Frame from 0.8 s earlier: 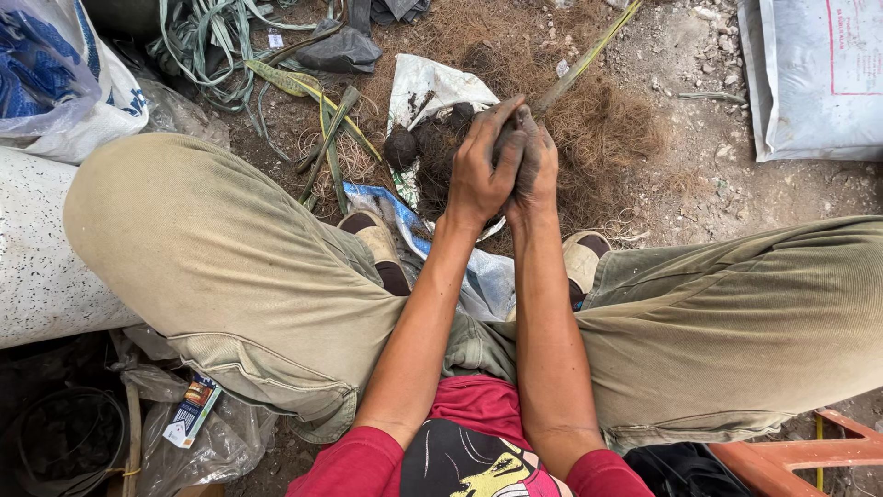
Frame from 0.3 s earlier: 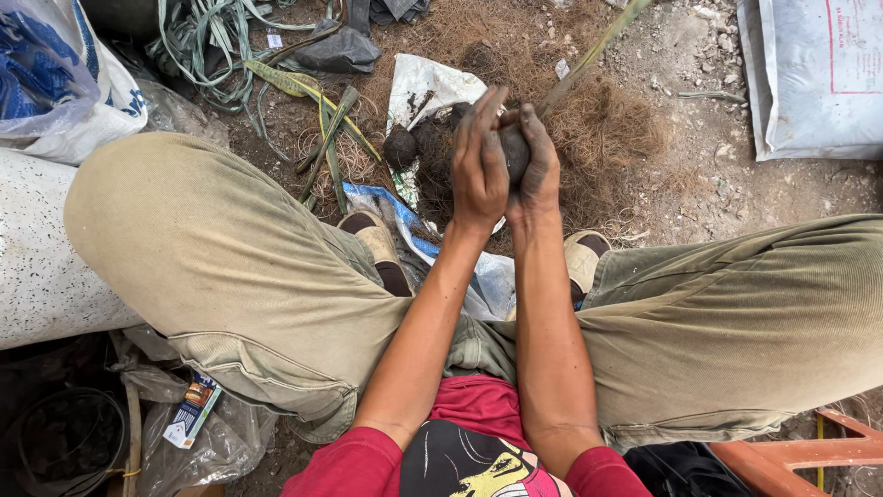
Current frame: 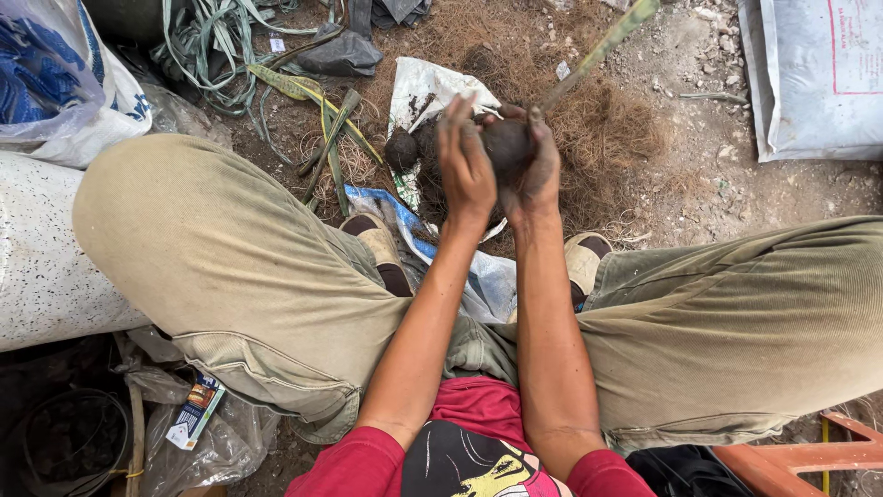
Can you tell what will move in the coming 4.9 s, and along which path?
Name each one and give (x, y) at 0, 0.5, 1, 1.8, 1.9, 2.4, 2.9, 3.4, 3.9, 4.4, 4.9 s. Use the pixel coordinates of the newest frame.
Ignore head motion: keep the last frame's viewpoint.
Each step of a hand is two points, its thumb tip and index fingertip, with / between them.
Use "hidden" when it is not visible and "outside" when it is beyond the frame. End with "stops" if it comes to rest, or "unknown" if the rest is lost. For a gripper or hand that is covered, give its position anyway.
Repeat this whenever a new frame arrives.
dark soil ball with a long green leaf: (508, 145) (502, 148) (499, 152) (491, 155) (486, 153) (482, 164) (436, 135) (429, 136) (443, 133) (455, 120) (476, 123)
left hand: (465, 122)/(473, 89) (481, 134)/(487, 94) (503, 138)/(494, 95) (458, 118)/(474, 94) (440, 110)/(458, 90) (434, 110)/(442, 103) (443, 110)/(440, 115) (439, 111)/(432, 116) (426, 116)/(423, 105) (418, 109)/(440, 89) (477, 114)/(472, 90)
right hand: (534, 119)/(511, 117) (513, 120)/(497, 121) (519, 122)/(501, 112) (503, 121)/(489, 124) (502, 124)/(484, 124) (487, 126)/(478, 134) (526, 118)/(514, 107) (490, 150)/(497, 144) (497, 125)/(497, 112) (473, 137)/(496, 99) (508, 131)/(490, 97)

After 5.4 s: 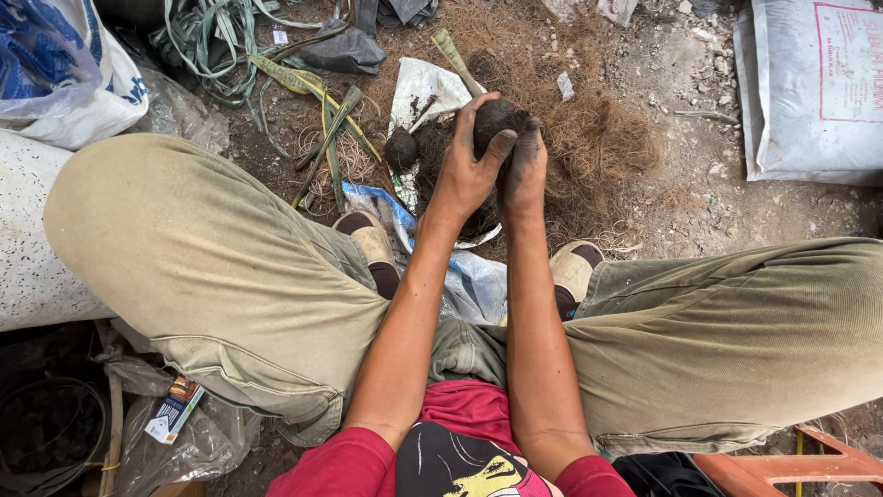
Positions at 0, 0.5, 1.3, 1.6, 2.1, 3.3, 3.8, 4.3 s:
dark soil ball with a long green leaf: (498, 130) (508, 130) (497, 125) (481, 127) (492, 132) (517, 149) (502, 146) (513, 155)
left hand: (509, 136)/(495, 95) (532, 148)/(505, 90) (475, 112)/(489, 95) (470, 107)/(476, 102) (476, 112)/(491, 97) (493, 118)/(457, 76) (490, 114)/(500, 92) (523, 141)/(529, 116)
right hand: (538, 125)/(502, 115) (547, 114)/(512, 108) (495, 133)/(502, 103) (467, 143)/(489, 95) (509, 123)/(496, 94) (564, 122)/(514, 103) (518, 126)/(498, 119) (536, 126)/(518, 115)

